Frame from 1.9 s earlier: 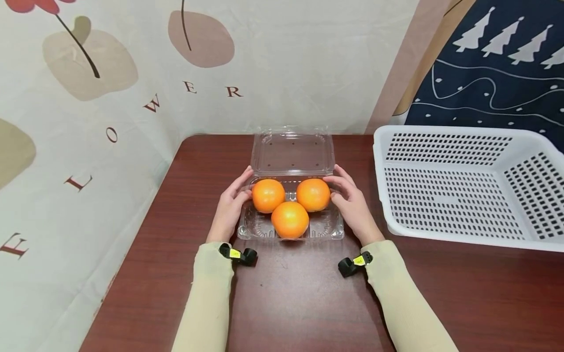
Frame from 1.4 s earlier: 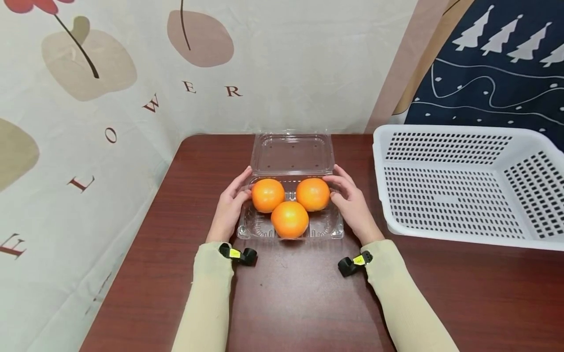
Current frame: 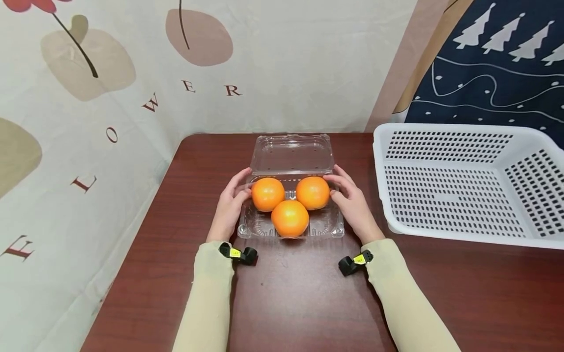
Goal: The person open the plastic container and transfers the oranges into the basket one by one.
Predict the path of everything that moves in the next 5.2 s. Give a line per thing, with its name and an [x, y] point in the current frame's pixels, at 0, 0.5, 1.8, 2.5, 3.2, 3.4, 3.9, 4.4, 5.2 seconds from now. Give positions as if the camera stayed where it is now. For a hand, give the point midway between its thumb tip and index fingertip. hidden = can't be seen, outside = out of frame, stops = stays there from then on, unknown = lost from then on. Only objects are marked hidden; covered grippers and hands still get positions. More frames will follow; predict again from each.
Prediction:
right hand: [320, 184] [320, 184] [315, 181] [305, 185] [302, 194] [300, 194] [300, 194] [299, 192] [298, 199]

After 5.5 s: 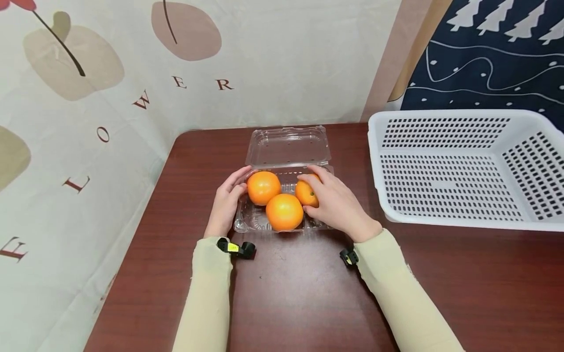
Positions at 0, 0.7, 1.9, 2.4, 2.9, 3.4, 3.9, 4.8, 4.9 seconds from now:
orange: [310, 191] [311, 187] [312, 190] [311, 191] [311, 190] [311, 188] [311, 183] [313, 177] [315, 176]
right hand: [294, 193] [296, 189] [300, 191] [299, 191] [299, 190] [299, 187] [299, 181] [301, 174] [301, 174]

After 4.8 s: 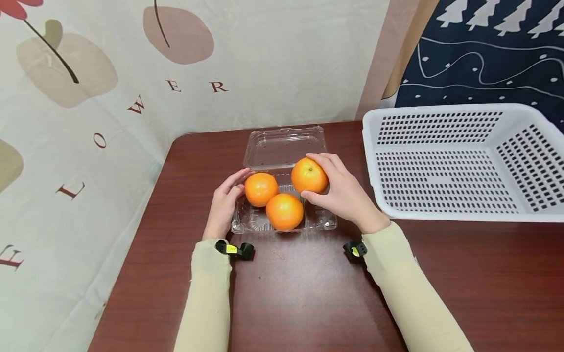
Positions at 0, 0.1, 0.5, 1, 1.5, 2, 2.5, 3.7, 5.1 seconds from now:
orange: [309, 177] [310, 176] [309, 175] [306, 170] [316, 161] [324, 156] [341, 147] [371, 135] [382, 130]
right hand: [296, 175] [297, 174] [293, 174] [290, 176] [301, 170] [310, 165] [333, 153] [363, 131] [371, 124]

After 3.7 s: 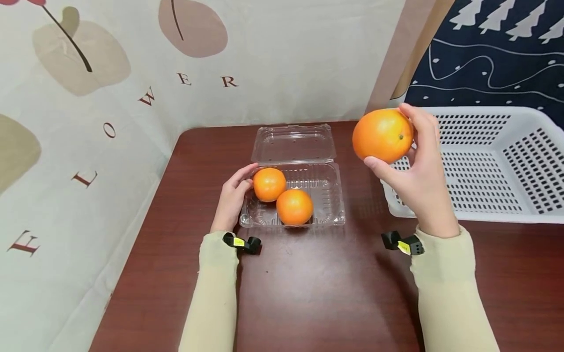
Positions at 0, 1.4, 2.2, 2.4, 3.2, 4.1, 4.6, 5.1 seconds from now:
orange: [382, 136] [393, 132] [383, 134] [378, 136] [386, 137] [399, 128] stops
right hand: [375, 133] [382, 126] [363, 135] [360, 138] [367, 144] [380, 133] [379, 131] [379, 127]

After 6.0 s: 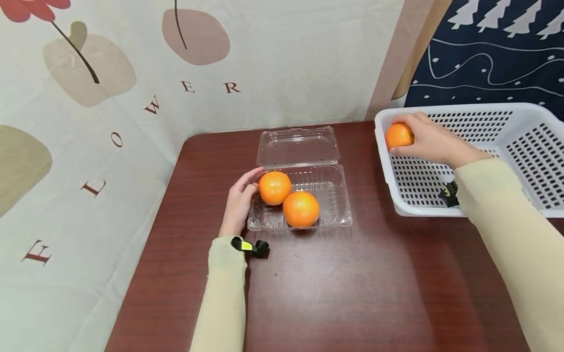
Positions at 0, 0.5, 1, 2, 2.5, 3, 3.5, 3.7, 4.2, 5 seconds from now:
orange: [401, 137] [400, 145] [401, 147] [402, 149] [401, 149] [402, 150] [402, 148] [402, 148] [404, 153] [404, 153]
right hand: [383, 136] [384, 140] [384, 144] [386, 148] [385, 145] [385, 147] [386, 146] [388, 145] [390, 141] [397, 128]

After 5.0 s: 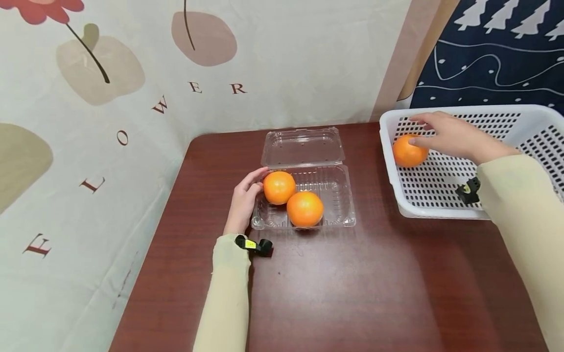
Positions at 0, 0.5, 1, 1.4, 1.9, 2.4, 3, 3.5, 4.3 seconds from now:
right hand: [402, 128] [398, 124] [387, 131] [380, 133] [375, 138] [368, 139] [367, 144] [369, 147] [357, 155]

